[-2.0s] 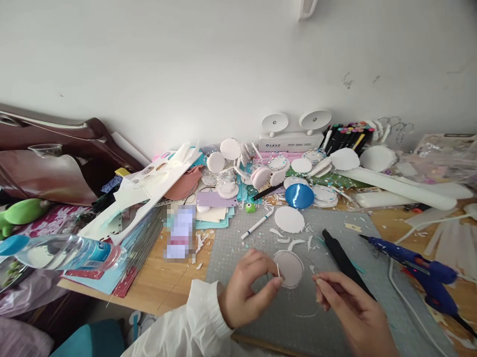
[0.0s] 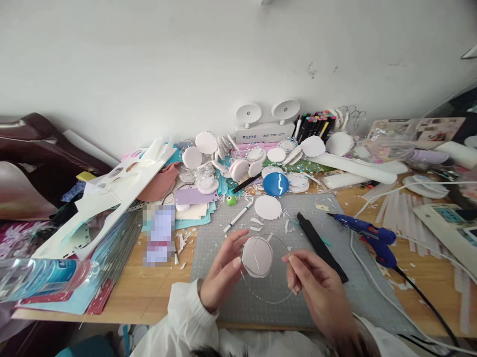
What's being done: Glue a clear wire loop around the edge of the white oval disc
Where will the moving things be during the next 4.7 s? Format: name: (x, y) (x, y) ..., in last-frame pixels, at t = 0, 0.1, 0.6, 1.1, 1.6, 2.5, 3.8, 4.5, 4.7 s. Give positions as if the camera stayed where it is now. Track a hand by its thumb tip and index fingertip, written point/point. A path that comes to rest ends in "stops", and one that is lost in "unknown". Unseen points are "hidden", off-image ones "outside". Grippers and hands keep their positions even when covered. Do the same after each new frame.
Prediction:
white oval disc: (257, 257) (259, 260) (248, 230) (241, 231) (248, 229) (253, 238) (262, 272) (264, 258) (264, 258)
clear wire loop: (268, 270) (271, 268) (262, 221) (254, 240) (266, 219) (268, 232) (260, 287) (267, 270) (269, 269)
left hand: (239, 259)/(246, 234) (244, 262)/(255, 235) (243, 233)/(247, 216) (224, 227)/(247, 216) (247, 240)/(245, 217) (247, 241)/(257, 228) (257, 244)/(254, 250) (260, 268)/(259, 238) (263, 305)/(260, 234)
right hand: (292, 259)/(283, 262) (292, 255)/(284, 258) (294, 219)/(269, 224) (267, 236)/(269, 238) (271, 245)/(269, 250) (268, 260)/(268, 265) (281, 261)/(279, 273) (288, 255)/(283, 256) (287, 255)/(284, 259)

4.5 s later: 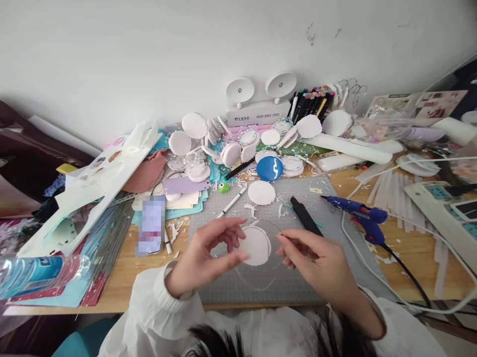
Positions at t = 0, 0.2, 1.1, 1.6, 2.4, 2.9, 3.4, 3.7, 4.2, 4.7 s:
white oval disc: (255, 246) (255, 246) (248, 252) (251, 260) (246, 252) (242, 251) (244, 260) (241, 255) (237, 242) (236, 249)
clear wire loop: (259, 256) (260, 255) (253, 244) (258, 257) (256, 248) (250, 243) (245, 253) (249, 245) (253, 231) hidden
left hand: (250, 256)/(249, 225) (252, 292)/(250, 221) (275, 301)/(257, 223) (280, 301)/(267, 234) (277, 297)/(258, 222) (270, 296)/(256, 220) (256, 279)/(260, 226) (258, 280)/(257, 220) (250, 268)/(238, 222) (237, 271)/(242, 227)
right hand: (279, 240)/(275, 241) (278, 240)/(275, 244) (277, 252)/(272, 250) (274, 248)/(258, 245) (271, 246)/(266, 245) (272, 251)/(267, 250) (271, 268)/(263, 266) (271, 263)/(262, 265) (283, 256)/(272, 258) (295, 252)/(284, 242)

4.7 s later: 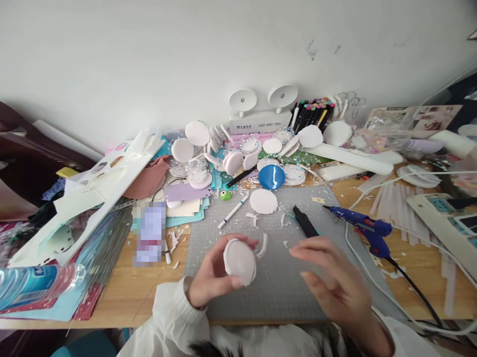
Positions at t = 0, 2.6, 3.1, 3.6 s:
white oval disc: (240, 262) (109, 284) (209, 260) (255, 272)
clear wire loop: hidden hidden (201, 263) (263, 265)
bunch of white foam scraps: (263, 224) (251, 224) hidden hidden
left hand: (242, 287)/(246, 239) (42, 317)/(124, 245) (213, 287)/(202, 240) (260, 295)/(252, 250)
right hand: (302, 267)/(290, 256) (256, 228)/(247, 230) unknown

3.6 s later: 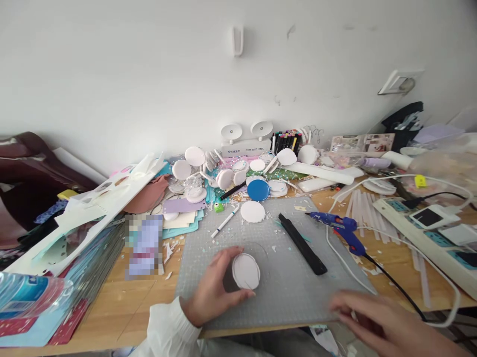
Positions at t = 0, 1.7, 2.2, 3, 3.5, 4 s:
clear wire loop: (253, 264) (252, 275) stops
teal tweezers: hidden (284, 226) (285, 229) (276, 225) (248, 250) (251, 253)
long flat black tool: (303, 244) (290, 216) (290, 219) (283, 219) stops
left hand: (251, 295)/(243, 252) (217, 246)/(223, 240) unknown

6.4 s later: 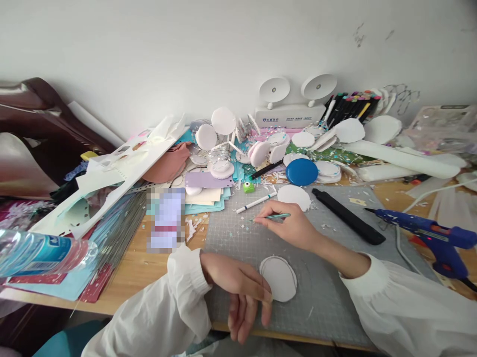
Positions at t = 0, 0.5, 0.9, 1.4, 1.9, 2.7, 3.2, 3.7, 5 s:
teal tweezers: (274, 216) (267, 224) (274, 219) (349, 221) (353, 264) (349, 258) (346, 252) (348, 248) (341, 253)
left hand: (272, 306)/(264, 327) (275, 310)/(263, 328) (275, 315)/(261, 331) (280, 247)/(261, 261) (286, 246)/(287, 243) (281, 239)/(277, 244) (285, 243)/(278, 247) (273, 232)/(273, 238) (282, 247)/(284, 246)
right hand: (256, 219)/(262, 223) (251, 226)/(261, 227) (258, 218)/(267, 223) (333, 218)/(341, 227) (321, 258)/(336, 262) (319, 256)/(327, 256) (325, 251)/(327, 252) (327, 243)/(331, 248) (318, 251)/(327, 257)

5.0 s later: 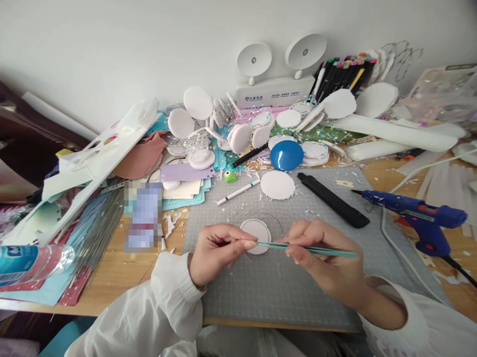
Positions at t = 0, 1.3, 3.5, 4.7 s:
teal tweezers: (312, 249) (323, 239) (234, 264) (235, 270)
blue hot glue gun: (423, 213) (423, 213) (430, 202) (322, 223)
left hand: (253, 243)/(256, 242) (248, 235)/(252, 240) (243, 244)/(238, 256) (251, 249)/(241, 266)
right hand: (288, 247)/(296, 254) (306, 235)/(315, 249) (349, 216)/(365, 226) (306, 229)/(318, 241)

